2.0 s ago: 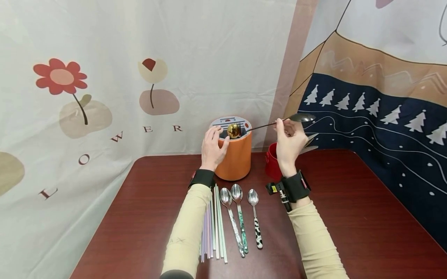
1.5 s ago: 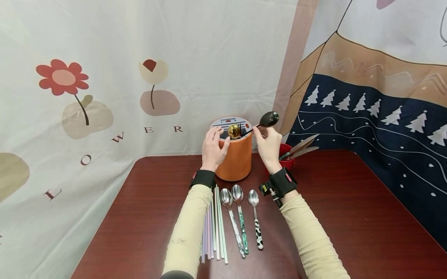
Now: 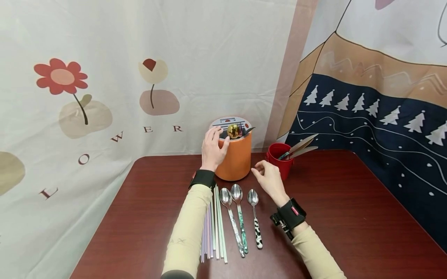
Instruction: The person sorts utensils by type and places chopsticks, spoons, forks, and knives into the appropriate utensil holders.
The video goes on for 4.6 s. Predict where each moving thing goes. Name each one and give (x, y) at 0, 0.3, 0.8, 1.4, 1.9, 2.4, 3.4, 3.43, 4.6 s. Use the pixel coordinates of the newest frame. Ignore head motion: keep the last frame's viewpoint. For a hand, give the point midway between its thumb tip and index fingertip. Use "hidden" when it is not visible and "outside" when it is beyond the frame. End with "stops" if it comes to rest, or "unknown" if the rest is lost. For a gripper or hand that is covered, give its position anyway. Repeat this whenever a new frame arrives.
spoon with cow-print handle: (256, 219) (256, 219) (256, 219) (259, 222) (259, 212) (256, 177) (268, 128) (267, 128) hidden
right hand: (255, 169) (255, 186) (255, 212) (257, 215) (260, 204) (261, 173) (267, 128) (266, 128) (247, 148)

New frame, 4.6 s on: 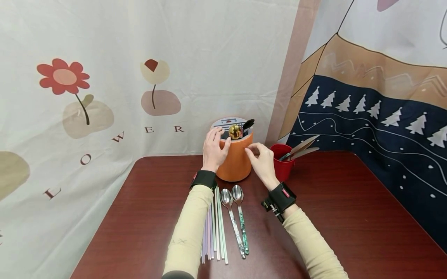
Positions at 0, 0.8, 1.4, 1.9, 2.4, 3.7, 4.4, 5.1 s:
spoon with green handle: (242, 220) (242, 220) (243, 220) (247, 214) (248, 199) (266, 123) (251, 128) (250, 128)
right hand: (248, 149) (241, 203) (243, 213) (247, 209) (246, 192) (266, 121) (250, 126) (248, 137)

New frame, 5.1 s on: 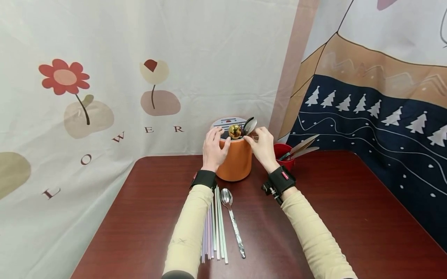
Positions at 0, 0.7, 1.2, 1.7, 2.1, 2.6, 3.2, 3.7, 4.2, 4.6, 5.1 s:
spoon with white marbled handle: (234, 222) (234, 222) (234, 222) (234, 222) (234, 222) (238, 223) (249, 200) (256, 175) (273, 157) (279, 137) (265, 125)
right hand: (248, 136) (247, 159) (236, 190) (232, 216) (232, 218) (237, 219) (248, 195) (257, 173) (272, 156) (276, 137) (262, 126)

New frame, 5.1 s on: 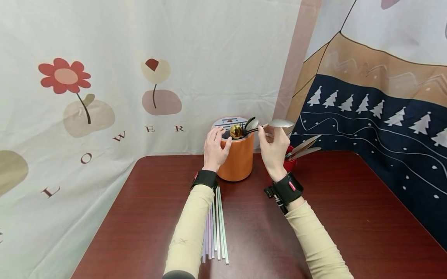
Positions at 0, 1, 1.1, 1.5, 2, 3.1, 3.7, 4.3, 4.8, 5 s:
spoon with white marbled handle: (267, 126) (252, 126) (252, 126) (255, 123) stops
light blue chopstick: hidden hidden hidden hidden (200, 245) (200, 245) (202, 215) (196, 196) (193, 169) (191, 163)
left hand: (229, 134) (229, 134) (229, 134) (230, 134) (222, 141) (198, 212) (201, 212) (195, 192) (191, 174) (191, 167)
right hand: (264, 126) (250, 131) (249, 134) (246, 141) stops

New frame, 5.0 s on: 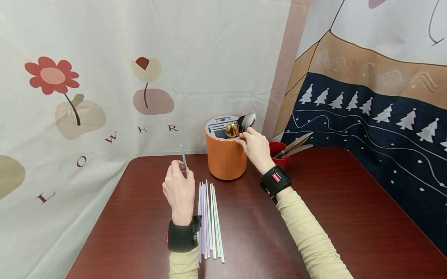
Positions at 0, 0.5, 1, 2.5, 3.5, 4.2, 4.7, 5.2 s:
light blue chopstick: (185, 163) (187, 161) (198, 148) hidden hidden hidden hidden hidden
pale green chopstick: (200, 212) (200, 212) (200, 212) (200, 212) (200, 212) (199, 215) (198, 201) (190, 171)
left hand: (185, 167) (189, 160) (201, 145) (209, 175) (199, 204) (198, 208) (196, 200) (188, 178)

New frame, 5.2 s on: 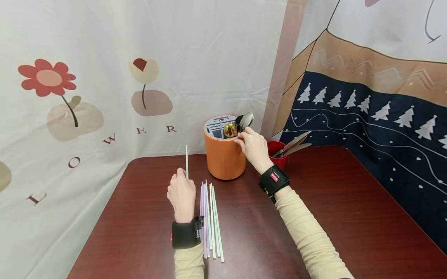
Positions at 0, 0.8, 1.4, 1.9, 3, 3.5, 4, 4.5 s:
pale green chopstick: (187, 170) (186, 157) (194, 132) (205, 127) (212, 128) stops
left hand: (186, 179) (187, 157) (197, 132) (208, 128) (201, 189) (198, 205) (200, 210) (198, 199)

